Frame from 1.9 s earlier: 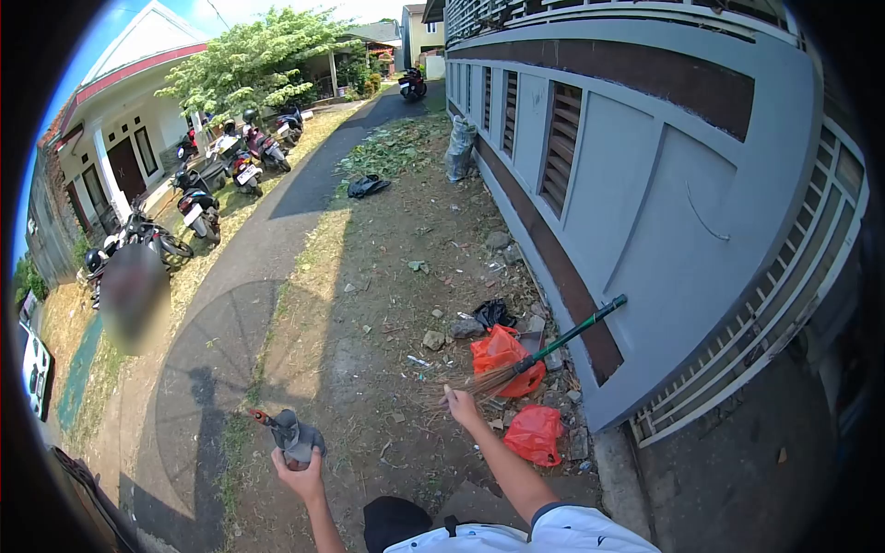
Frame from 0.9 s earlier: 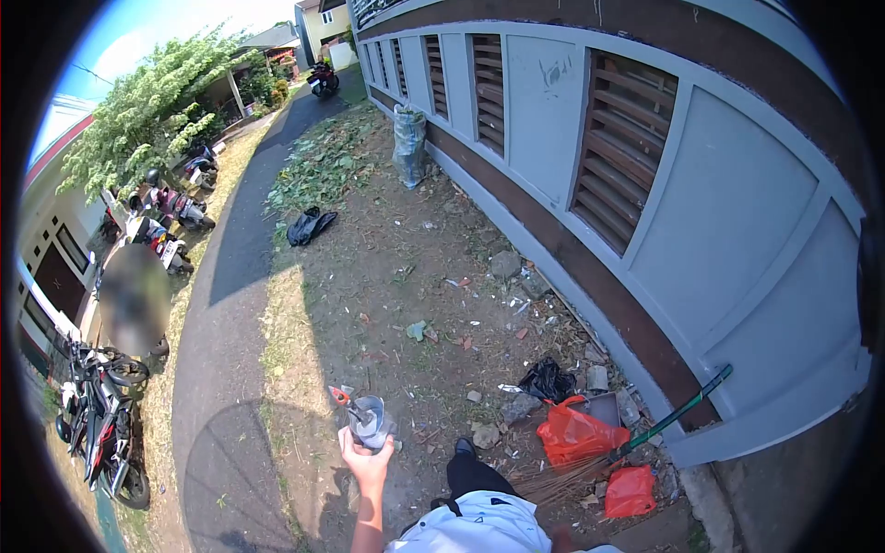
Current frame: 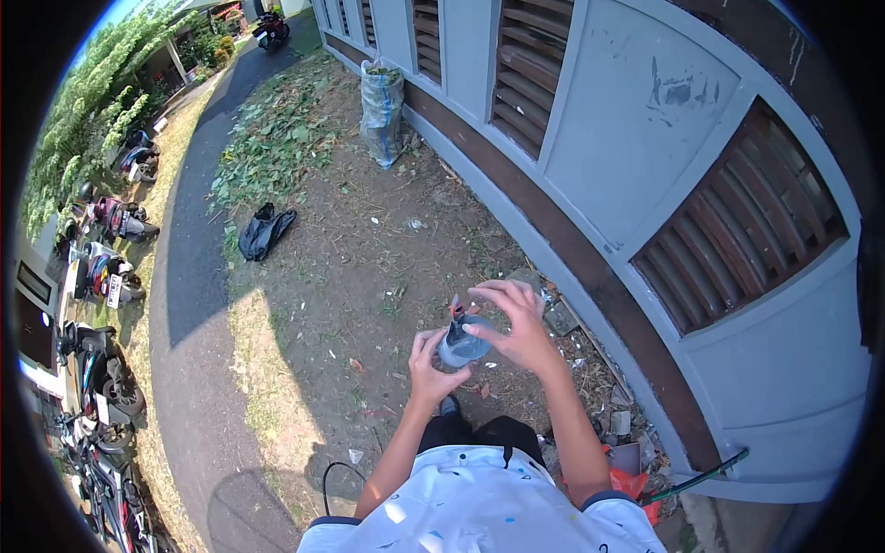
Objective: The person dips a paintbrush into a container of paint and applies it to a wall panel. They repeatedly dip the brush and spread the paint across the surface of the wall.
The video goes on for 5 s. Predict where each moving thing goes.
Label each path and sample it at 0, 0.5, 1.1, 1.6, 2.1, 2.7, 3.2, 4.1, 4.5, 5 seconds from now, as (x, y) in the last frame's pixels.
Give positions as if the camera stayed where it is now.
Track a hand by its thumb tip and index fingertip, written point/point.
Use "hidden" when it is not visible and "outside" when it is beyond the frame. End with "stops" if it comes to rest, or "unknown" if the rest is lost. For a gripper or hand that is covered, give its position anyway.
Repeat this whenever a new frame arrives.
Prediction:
gray plastic paint cup: (463, 344) (472, 245) (528, 155) (556, 136) (552, 135) (550, 127) (556, 132) (560, 138) (535, 113) (530, 113)
paintbrush with orange-tipped handle: (456, 321) (481, 205) (551, 123) (573, 117) (561, 107) (555, 104) (568, 106) (575, 138) (547, 111) (542, 109)
left hand: (468, 364)/(449, 331) (477, 261)/(463, 231) (530, 167)/(521, 146) (551, 146)/(552, 126) (545, 143)/(551, 128) (543, 135)/(550, 123) (549, 140)/(558, 129) (553, 146)/(561, 134) (534, 122)/(536, 110) (528, 122)/(530, 109)
right hand: (471, 330)/(476, 295) (482, 199)/(489, 191) (556, 123)/(562, 117) (580, 123)/(580, 116) (565, 111)/(573, 108) (554, 108)/(554, 105) (568, 109)/(570, 105) (581, 99)/(607, 96) (624, 76)/(647, 69) (600, 87)/(622, 81)

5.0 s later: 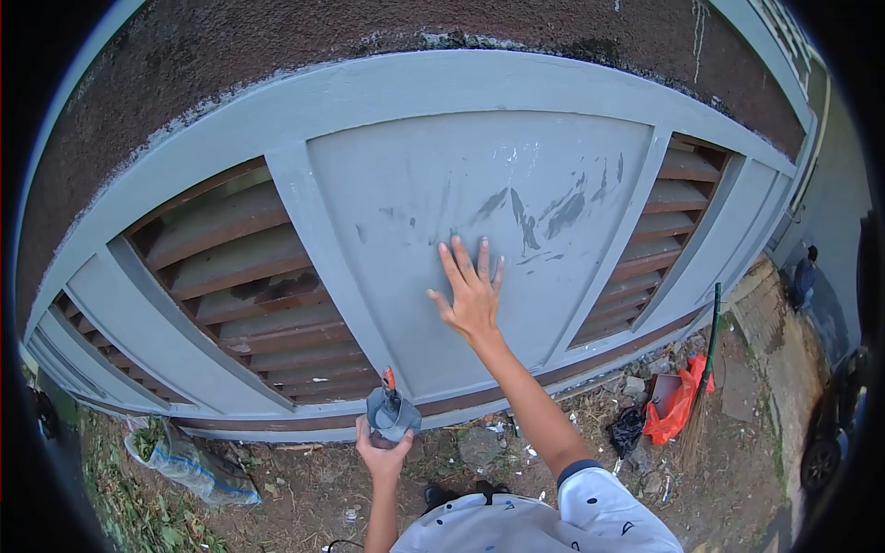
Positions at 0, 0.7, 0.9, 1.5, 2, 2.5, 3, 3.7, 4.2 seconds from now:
gray plastic paint cup: (391, 418) (392, 421) (388, 426) (385, 441) (385, 442) (386, 447) (401, 432) (428, 431) (421, 402)
paintbrush with orange-tipped handle: (391, 394) (387, 396) (384, 399) (378, 414) (379, 415) (378, 421) (405, 407) (439, 416) (438, 374)
left hand: (410, 431)/(381, 410) (411, 435)/(381, 417) (409, 438)/(379, 420) (407, 452)/(373, 435) (406, 454)/(377, 439) (408, 457)/(377, 443) (415, 447)/(382, 430) (439, 447)/(409, 425) (434, 420)/(401, 399)
right hand: (427, 288)/(443, 244) (453, 312)/(468, 272) (516, 294)/(484, 275) (475, 308)/(480, 299) (503, 275)/(518, 280) (491, 271)/(496, 246) (454, 357)/(461, 332) (442, 413)/(450, 402) (455, 362)/(464, 355)

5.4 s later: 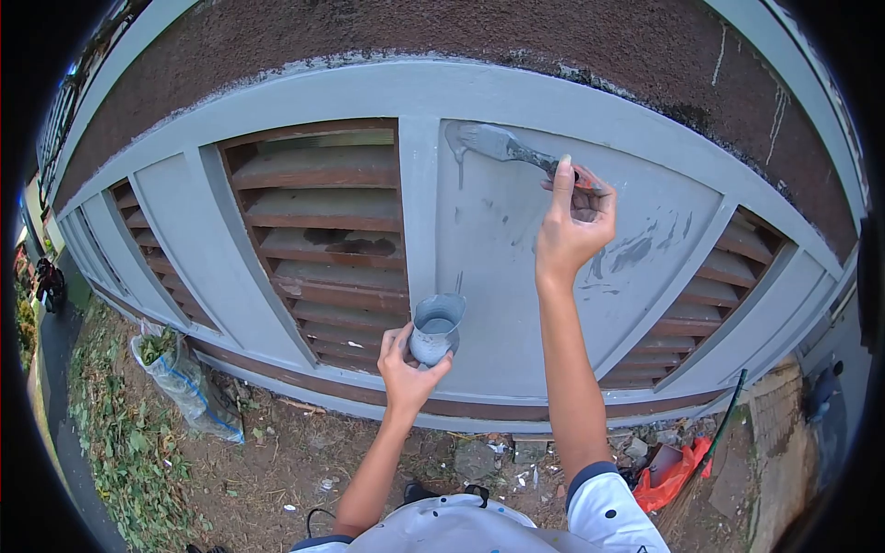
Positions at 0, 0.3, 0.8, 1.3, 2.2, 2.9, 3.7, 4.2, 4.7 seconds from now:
gray plastic paint cup: (436, 329) (421, 348) (434, 376) (435, 411) (377, 433) (352, 431) (354, 446) (364, 448) (362, 441)
paintbrush with orange-tipped handle: (520, 151) (604, 177) (739, 227) (579, 189) (684, 253) (628, 214) (489, 238) (698, 277) (539, 230)
left hand: (446, 352)/(416, 324) (435, 371)/(407, 343) (445, 396)/(418, 370) (450, 428)/(419, 406) (392, 451)/(359, 430) (367, 449)/(338, 428) (371, 463)/(341, 444) (380, 464)/(351, 445) (378, 459)/(349, 439)
right hand: (563, 162)/(570, 171) (643, 194)/(650, 203) (752, 242)/(754, 253) (565, 210)/(585, 218) (681, 248)/(685, 263) (647, 228)/(656, 244) (487, 250)/(504, 267) (701, 281)/(700, 297) (543, 244)/(566, 259)

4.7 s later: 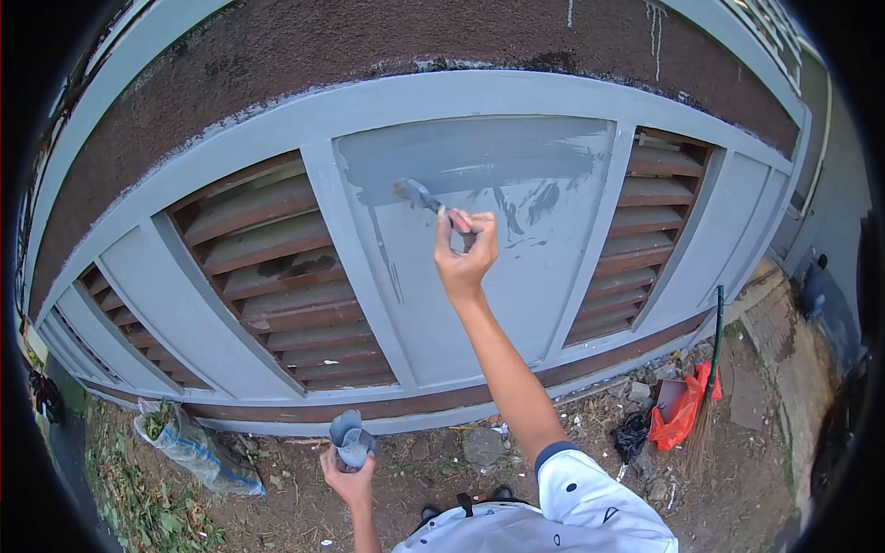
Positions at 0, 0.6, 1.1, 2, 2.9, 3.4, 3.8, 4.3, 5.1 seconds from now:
gray plastic paint cup: (351, 441) (359, 443) (345, 452) (348, 459) (342, 460) stops
paintbrush with orange-tipped handle: (431, 203) (457, 195) (431, 247) (407, 355) (403, 339) (374, 282) (358, 160) (382, 280) (376, 222)
left hand: (370, 454)/(340, 443) (377, 455)/(346, 444) (364, 463)/(334, 452) (366, 470)/(336, 460) (359, 470)/(329, 459) stops
right hand: (440, 214)/(461, 220) (447, 217)/(457, 225) (442, 257)/(460, 264) (417, 370)/(413, 369) (412, 359)/(414, 363) (376, 288)/(383, 288) (365, 172)/(379, 171) (392, 289)/(406, 292) (386, 227)/(406, 227)

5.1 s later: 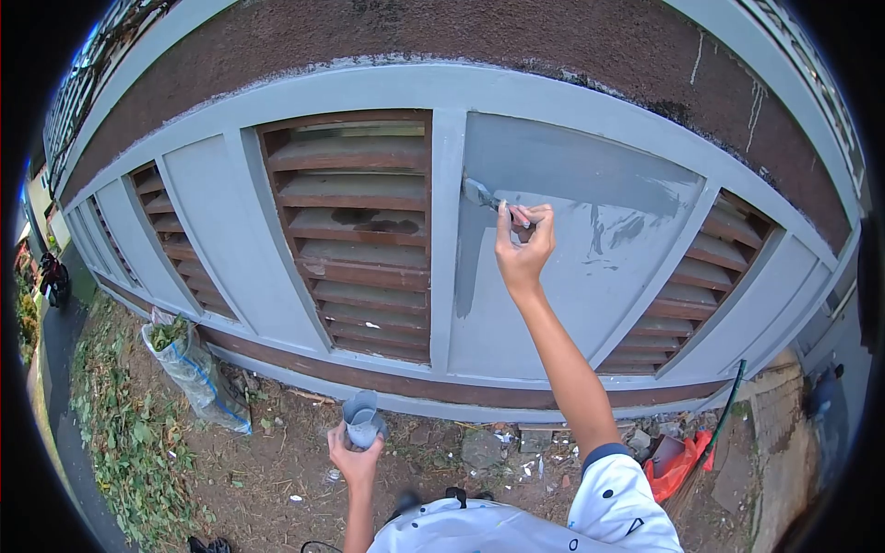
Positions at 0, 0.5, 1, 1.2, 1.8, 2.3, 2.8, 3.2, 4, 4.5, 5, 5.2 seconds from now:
gray plastic paint cup: (362, 420) (365, 423) (369, 423) (367, 420) (366, 421) (361, 422) (376, 420) (377, 419) (377, 417) (363, 413) (370, 410) (378, 409)
paintbrush with orange-tipped handle: (492, 202) (528, 177) (481, 323) (492, 238) (467, 329) (487, 207) (466, 342) (516, 217) (492, 290) (530, 222) (525, 242) (528, 238)
left hand: (379, 436)/(349, 419) (380, 437)/(351, 420) (385, 437)/(356, 422) (382, 435)/(354, 419) (382, 436)/(353, 421) (377, 435)/(350, 421) (390, 435)/(362, 417) (392, 434)/(366, 416) (392, 433)/(366, 414) (375, 431)/(352, 408) (379, 427)/(359, 405) (385, 427)/(366, 404)
right hand: (500, 210)/(520, 215) (523, 200)/(537, 213) (483, 340)/(492, 341) (493, 252)/(510, 263) (473, 346)/(476, 348) (485, 234)/(501, 245) (467, 358)/(471, 358) (519, 232)/(534, 242) (493, 306)/(503, 306) (530, 256)/(537, 263) (521, 264)/(510, 269) (528, 256)/(512, 264)

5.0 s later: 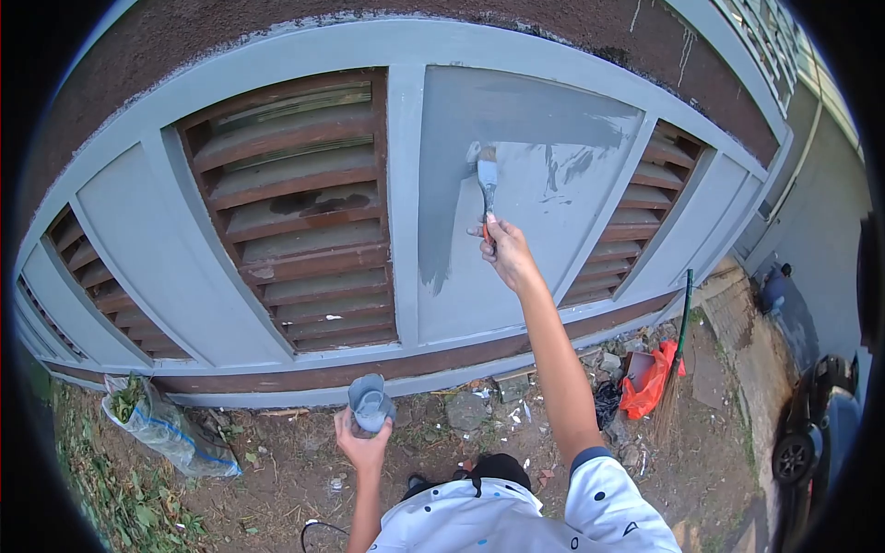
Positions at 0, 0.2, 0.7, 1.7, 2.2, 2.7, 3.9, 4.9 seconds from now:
gray plastic paint cup: (371, 405) (378, 401) (379, 403) (378, 405) (365, 411) (363, 412) (355, 430) (364, 415)
paintbrush with orange-tipped handle: (488, 191) (493, 185) (462, 254) (462, 253) (458, 251) (443, 295) (430, 354) (431, 359)
left hand: (386, 420)/(357, 403) (392, 417)/(364, 400) (395, 419)/(368, 400) (395, 421)/(367, 403) (382, 425)/(354, 409) (381, 425)/(352, 410) (376, 439)/(342, 420) (381, 425)/(347, 404)
right hand: (490, 213)/(476, 221) (498, 202)/(480, 214) (464, 270)/(455, 291) (465, 265)/(460, 286) (469, 248)/(464, 268) (447, 301)/(443, 319) (435, 363)/(433, 374) (434, 366)/(433, 380)

